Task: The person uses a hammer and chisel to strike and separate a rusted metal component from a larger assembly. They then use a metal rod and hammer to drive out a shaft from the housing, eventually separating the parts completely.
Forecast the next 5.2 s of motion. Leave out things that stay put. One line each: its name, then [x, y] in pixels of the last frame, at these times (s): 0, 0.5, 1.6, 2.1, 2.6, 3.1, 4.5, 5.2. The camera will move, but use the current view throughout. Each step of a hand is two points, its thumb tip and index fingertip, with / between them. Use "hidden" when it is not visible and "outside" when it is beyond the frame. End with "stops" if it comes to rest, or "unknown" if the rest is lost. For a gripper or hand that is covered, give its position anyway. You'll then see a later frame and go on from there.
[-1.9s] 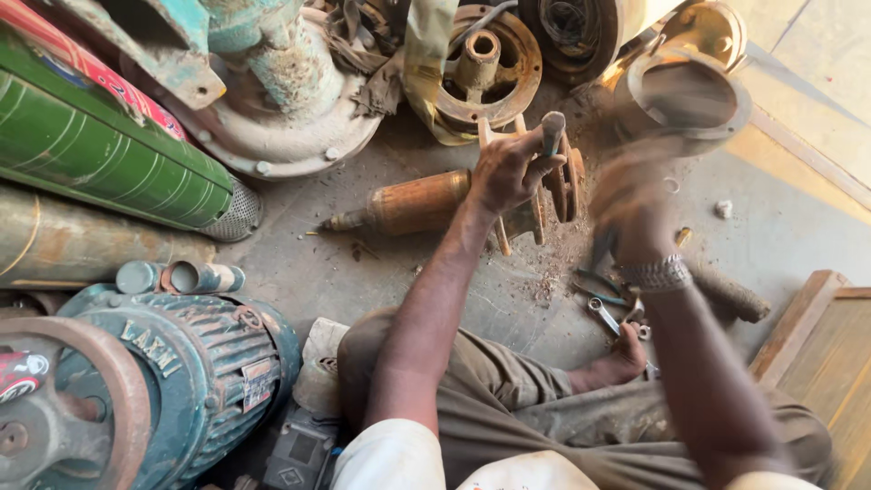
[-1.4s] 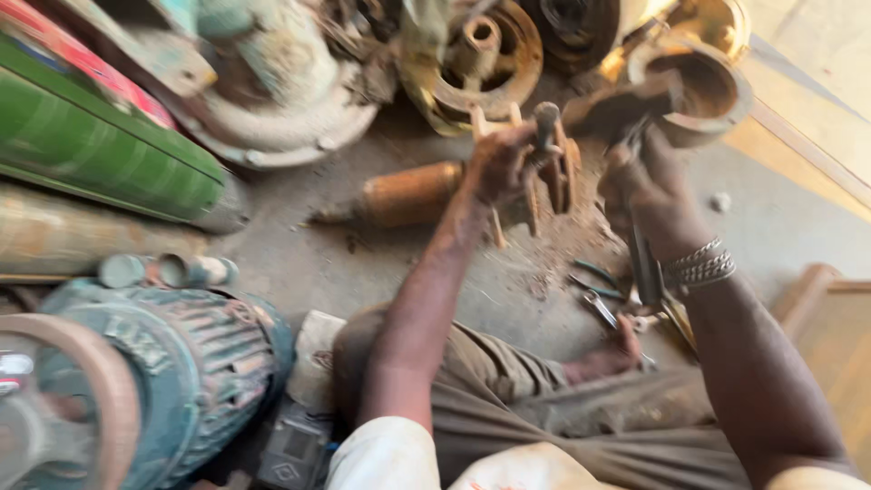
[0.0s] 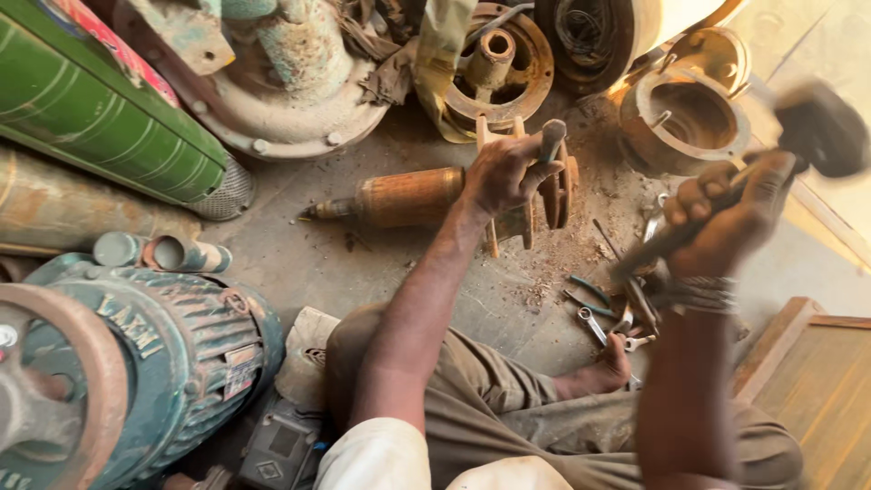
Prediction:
steel-handled hammer: [755, 177] [655, 168] [760, 172] [779, 190] [664, 175] [592, 171] [654, 258] [594, 299]
long steel chisel: [546, 154] [546, 150] [540, 156] [537, 149] [533, 150] [525, 149] [508, 137] [414, 145]
rusty pump rotor assembly with impeller: [460, 195] [460, 195] [460, 195] [460, 195] [460, 195] [460, 195] [442, 199] [396, 216]
left hand: [559, 164]/[548, 157] [558, 160]/[551, 152] [553, 162]/[545, 167] [549, 156]/[533, 164] [544, 154]/[537, 161] [545, 157]/[536, 160] [536, 142]/[524, 157] [437, 129]/[419, 137]
right hand: [735, 152]/[702, 157] [660, 165]/[638, 158] [788, 149]/[745, 147] [794, 153]/[765, 150] [690, 157]/[665, 165] [613, 163]/[600, 179] [642, 250]/[641, 249] [578, 301]/[582, 291]

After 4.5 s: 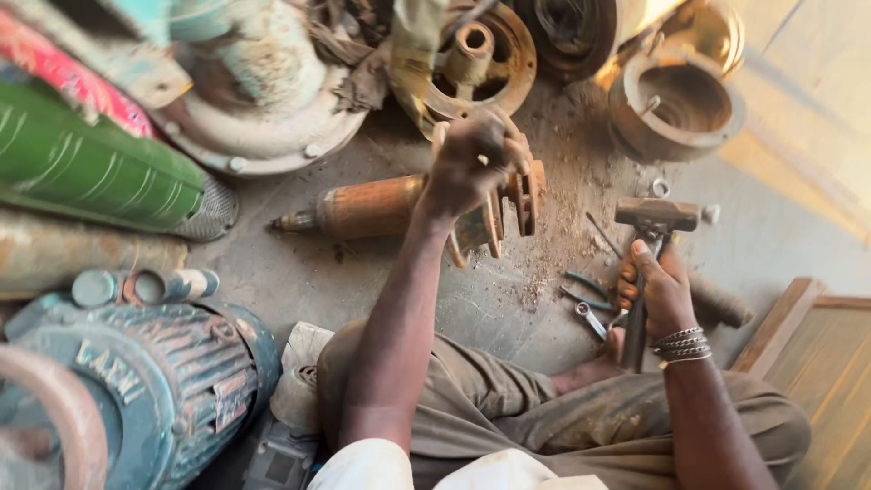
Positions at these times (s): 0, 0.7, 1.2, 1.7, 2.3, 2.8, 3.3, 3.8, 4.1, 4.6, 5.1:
steel-handled hammer: [649, 252] [594, 290] [583, 327] [578, 309] [614, 274] [599, 260] stops
long steel chisel: [487, 142] [394, 152] [326, 131] [344, 124] [420, 153] [428, 153] [429, 160] [430, 154] [424, 164] [449, 161] [438, 139]
rusty pump rotor assembly with impeller: [429, 203] [404, 214] [349, 221] [373, 216] [443, 207] [445, 203] [444, 206] [443, 209] [440, 215] [453, 213] [448, 207]
left hand: [515, 147]/[505, 161] [417, 133]/[399, 143] [360, 114]/[338, 125] [379, 112]/[361, 119] [463, 105]/[444, 108] [472, 110]/[453, 106] [469, 110]/[449, 107] [462, 115]/[442, 106] [451, 131]/[437, 111] [476, 130]/[464, 107] [486, 81]/[464, 83]
right hand: [637, 242]/[636, 241] [575, 295]/[580, 283] [574, 331]/[570, 312] [567, 318]/[565, 301] [606, 291]/[630, 274] [572, 194]/[587, 179] [553, 210]/[530, 141] [537, 202]/[531, 122] [532, 220]/[514, 141] [554, 263]/[545, 162] [502, 264]/[559, 163]

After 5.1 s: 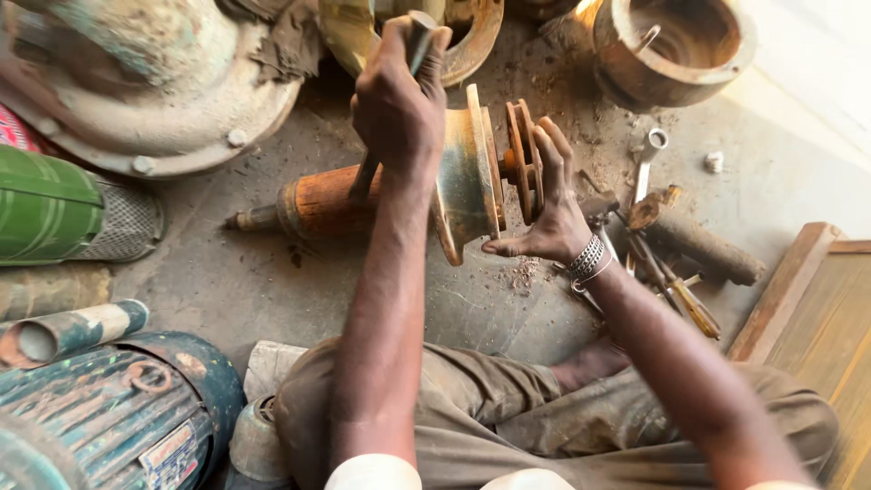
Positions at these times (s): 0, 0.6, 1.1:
long steel chisel: [392, 106] [452, 65] [499, 84]
left hand: [442, 25]/[416, 31] [442, 21]/outside [522, 63]/[533, 50]
right hand: [486, 247]/[541, 122] [478, 220]/[528, 105] [475, 206]/[523, 93]

